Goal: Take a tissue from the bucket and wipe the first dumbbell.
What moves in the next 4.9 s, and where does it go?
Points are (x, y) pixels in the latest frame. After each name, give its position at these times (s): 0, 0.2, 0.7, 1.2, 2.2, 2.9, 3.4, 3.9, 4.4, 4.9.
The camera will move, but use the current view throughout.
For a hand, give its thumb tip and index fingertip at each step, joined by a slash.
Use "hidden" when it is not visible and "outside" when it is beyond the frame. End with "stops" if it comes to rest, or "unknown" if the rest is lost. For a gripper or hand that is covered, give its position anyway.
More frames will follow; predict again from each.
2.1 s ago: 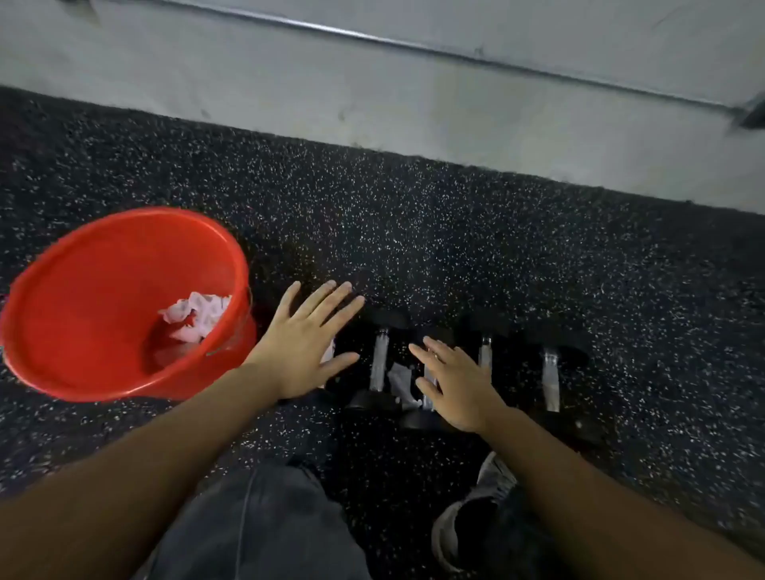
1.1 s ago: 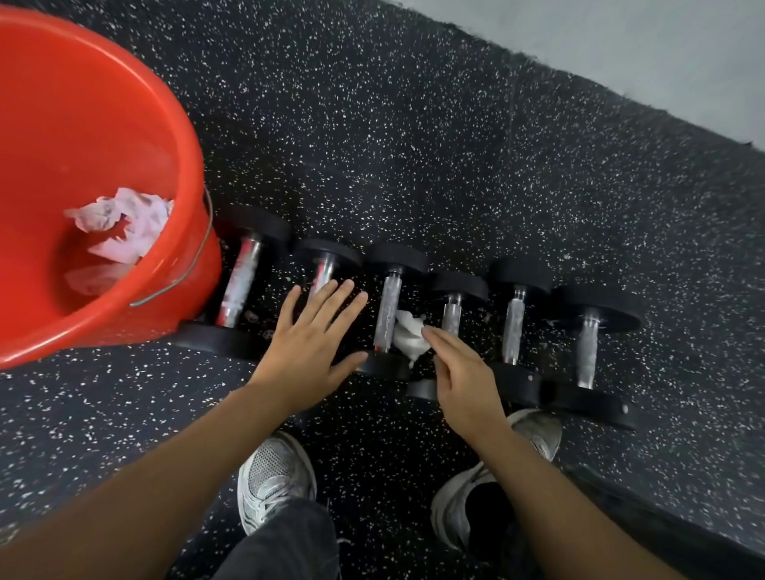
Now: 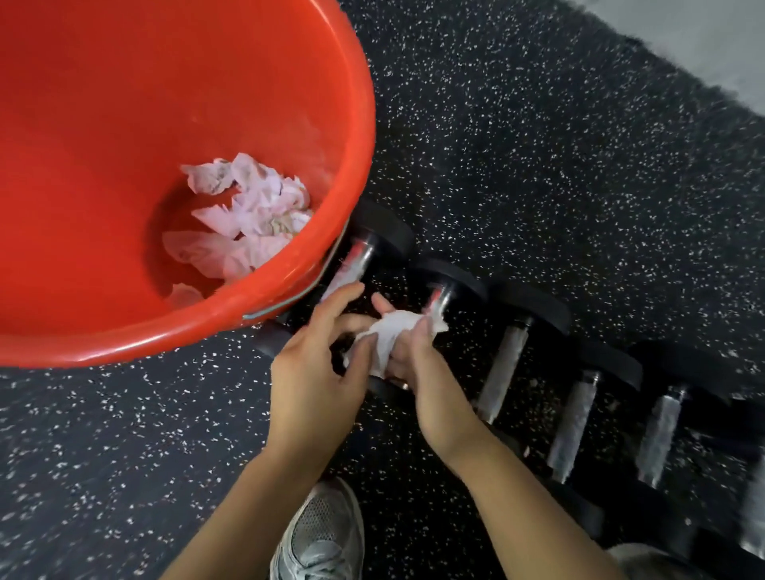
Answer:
crumpled white tissue: (391, 335) (376, 337) (347, 282) (356, 277) (332, 319) (333, 328) (325, 324) (319, 321) (313, 319) (446, 305)
left hand: (368, 339)/(358, 287) (349, 335)/(345, 290) (322, 344)/(299, 302) (321, 353)/(284, 309) (322, 354)/(279, 309) (320, 354)/(277, 309) (322, 354)/(289, 313) (322, 354)/(286, 312) (323, 354)/(282, 308) (391, 377)/(341, 310)
right hand: (420, 315)/(372, 294) (381, 316)/(344, 313) (351, 270)/(344, 262) (340, 282)/(348, 249) (335, 326)/(305, 299) (326, 332)/(296, 305) (318, 330)/(295, 313) (310, 331)/(292, 314) (329, 334)/(293, 310) (461, 303)/(439, 272)

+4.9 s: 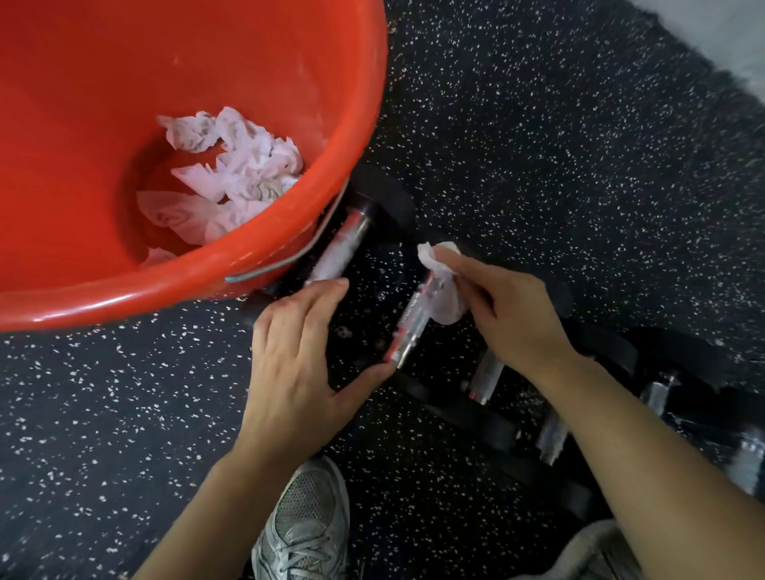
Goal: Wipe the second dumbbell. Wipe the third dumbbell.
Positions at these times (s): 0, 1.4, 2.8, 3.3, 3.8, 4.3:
crumpled white tissue: (442, 283) (420, 295) (397, 335) (413, 311) (503, 319) (507, 327)
left hand: (386, 355)/(334, 282) (397, 373)/(343, 293) (396, 374)/(340, 292) (397, 374)/(343, 292) (471, 396)/(429, 313) (494, 415)/(455, 324)
right hand: (461, 281)/(440, 246) (449, 306)/(411, 273) (420, 351)/(382, 326) (432, 329)/(399, 295) (519, 323)/(499, 289) (519, 342)/(497, 306)

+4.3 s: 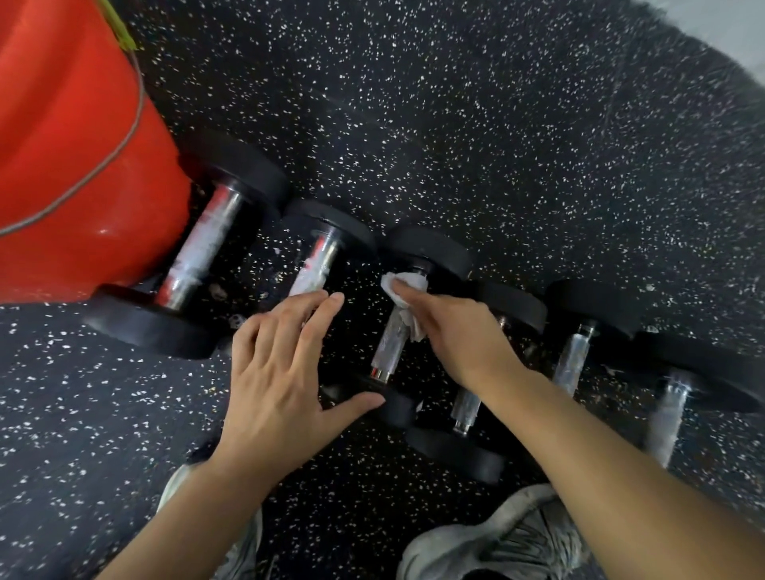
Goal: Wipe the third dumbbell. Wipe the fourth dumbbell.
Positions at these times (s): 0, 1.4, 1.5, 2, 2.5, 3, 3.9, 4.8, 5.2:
crumpled white tissue: (405, 294) (403, 317) (394, 338) (406, 300) (386, 340) (394, 317) (382, 358) (490, 348) (480, 377)
left hand: (380, 389)/(329, 297) (381, 389)/(329, 297) (379, 389)/(328, 297) (380, 389)/(329, 297) (380, 389)/(329, 297) (380, 389)/(329, 297) (383, 389)/(332, 296) (482, 459)/(443, 334) (487, 459)/(439, 336)
right hand: (419, 308)/(392, 273) (421, 340)/(389, 303) (415, 359)/(378, 327) (420, 308)/(398, 270) (409, 355)/(374, 331) (401, 335)/(385, 305) (396, 372)/(370, 353) (496, 368)/(480, 337) (491, 397)/(470, 369)

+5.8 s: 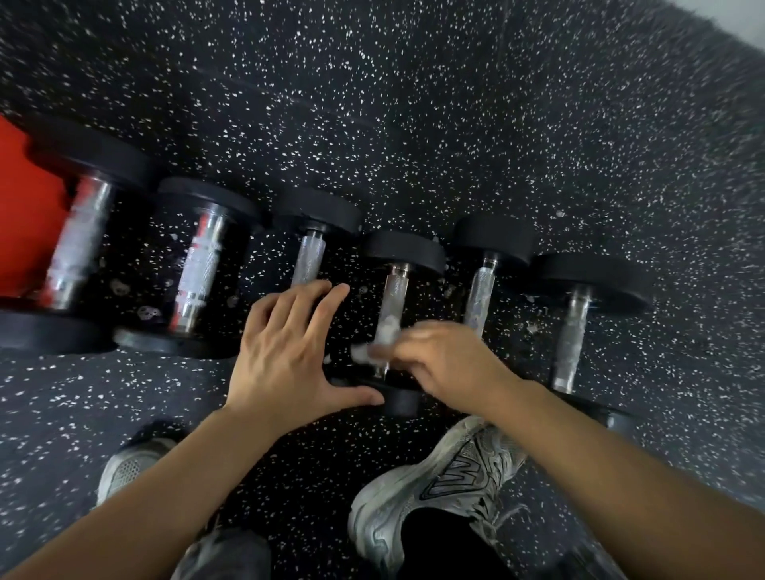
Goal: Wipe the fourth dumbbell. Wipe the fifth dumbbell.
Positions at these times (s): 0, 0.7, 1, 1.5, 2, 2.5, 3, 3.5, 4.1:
crumpled white tissue: (375, 344) (375, 329) (388, 282) (382, 317) (379, 353) (492, 317) (484, 269) (467, 320) (472, 316)
left hand: (386, 395)/(338, 291) (385, 390)/(346, 285) (385, 390)/(345, 284) (384, 388)/(345, 288) (383, 389)/(349, 287) (460, 408)/(430, 308) (455, 385)/(429, 313) (455, 394)/(431, 317) (456, 394)/(429, 317)
right hand: (401, 353)/(369, 341) (385, 336)/(364, 324) (396, 296)/(380, 276) (389, 328)/(369, 317) (382, 363)/(365, 355) (508, 330)/(500, 304) (501, 279)/(493, 260) (476, 332)/(464, 319) (477, 330)/(459, 314)

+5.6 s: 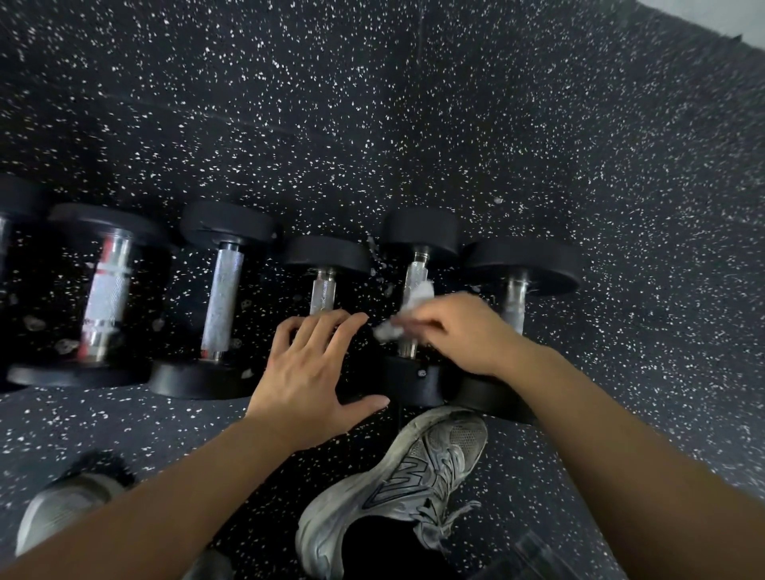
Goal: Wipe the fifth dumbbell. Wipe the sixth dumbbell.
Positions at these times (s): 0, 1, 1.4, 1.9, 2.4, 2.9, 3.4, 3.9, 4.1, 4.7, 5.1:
crumpled white tissue: (405, 313) (433, 283) (425, 284) (439, 327) (598, 318) (599, 317) (575, 305) (537, 349) (572, 313) (584, 310) (579, 376)
large black dumbbell with chrome handle: (513, 321) (513, 321) (513, 321) (513, 321) (513, 321) (513, 321) (513, 321) (513, 321) (539, 334) (572, 343) (597, 345)
left hand: (386, 395)/(357, 318) (386, 394)/(357, 318) (387, 395)/(359, 318) (391, 392)/(363, 318) (543, 414)/(540, 294) (577, 410)/(515, 329) (563, 407)/(491, 315) (571, 407)/(498, 322) (611, 415)/(533, 319) (630, 415)/(546, 328) (635, 412)/(566, 334)
right hand: (404, 324)/(388, 318) (426, 297)/(425, 277) (429, 284)/(424, 261) (434, 336)/(424, 321) (600, 337)/(595, 316) (605, 329)/(592, 313) (583, 303)/(572, 288) (531, 357)/(521, 349) (565, 320)/(551, 309) (580, 323)/(567, 307) (584, 383)/(568, 373)

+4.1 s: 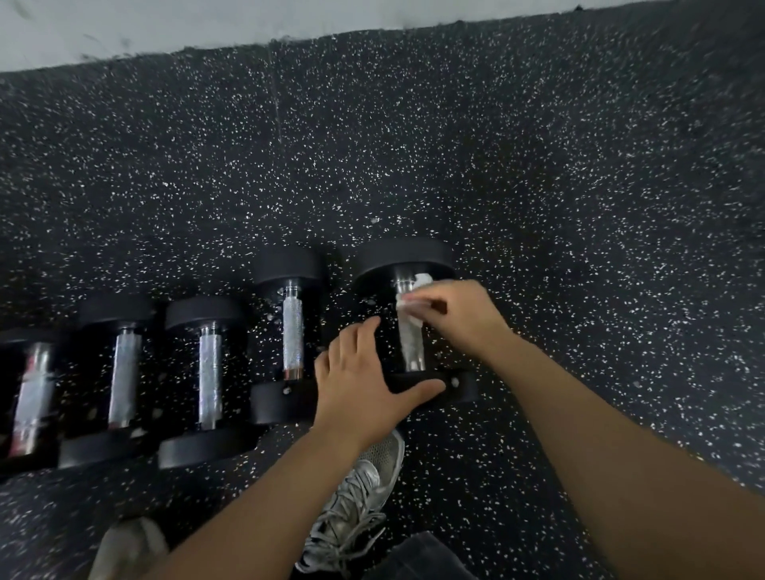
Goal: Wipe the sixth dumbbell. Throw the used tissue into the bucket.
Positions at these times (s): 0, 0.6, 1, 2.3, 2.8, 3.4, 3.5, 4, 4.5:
crumpled white tissue: (416, 294) (436, 288) (459, 351) (394, 292) (383, 292) (306, 304) (244, 292) hidden hidden
large black dumbbell with chrome handle: (411, 324) (440, 323) (460, 316) (393, 327) (366, 331) (366, 331) (366, 331) (366, 331) hidden
left hand: (441, 377)/(376, 311) (468, 372)/(393, 316) (482, 368)/(416, 315) (393, 382)/(337, 314) (383, 380)/(320, 303) (306, 390)/(244, 268) (215, 392)/(145, 240) unknown
right hand: (405, 303)/(402, 298) (431, 301)/(425, 291) (461, 357)/(451, 353) (397, 306)/(388, 298) (385, 304)/(374, 296) (320, 318)/(305, 315) (262, 300)/(241, 294) unknown

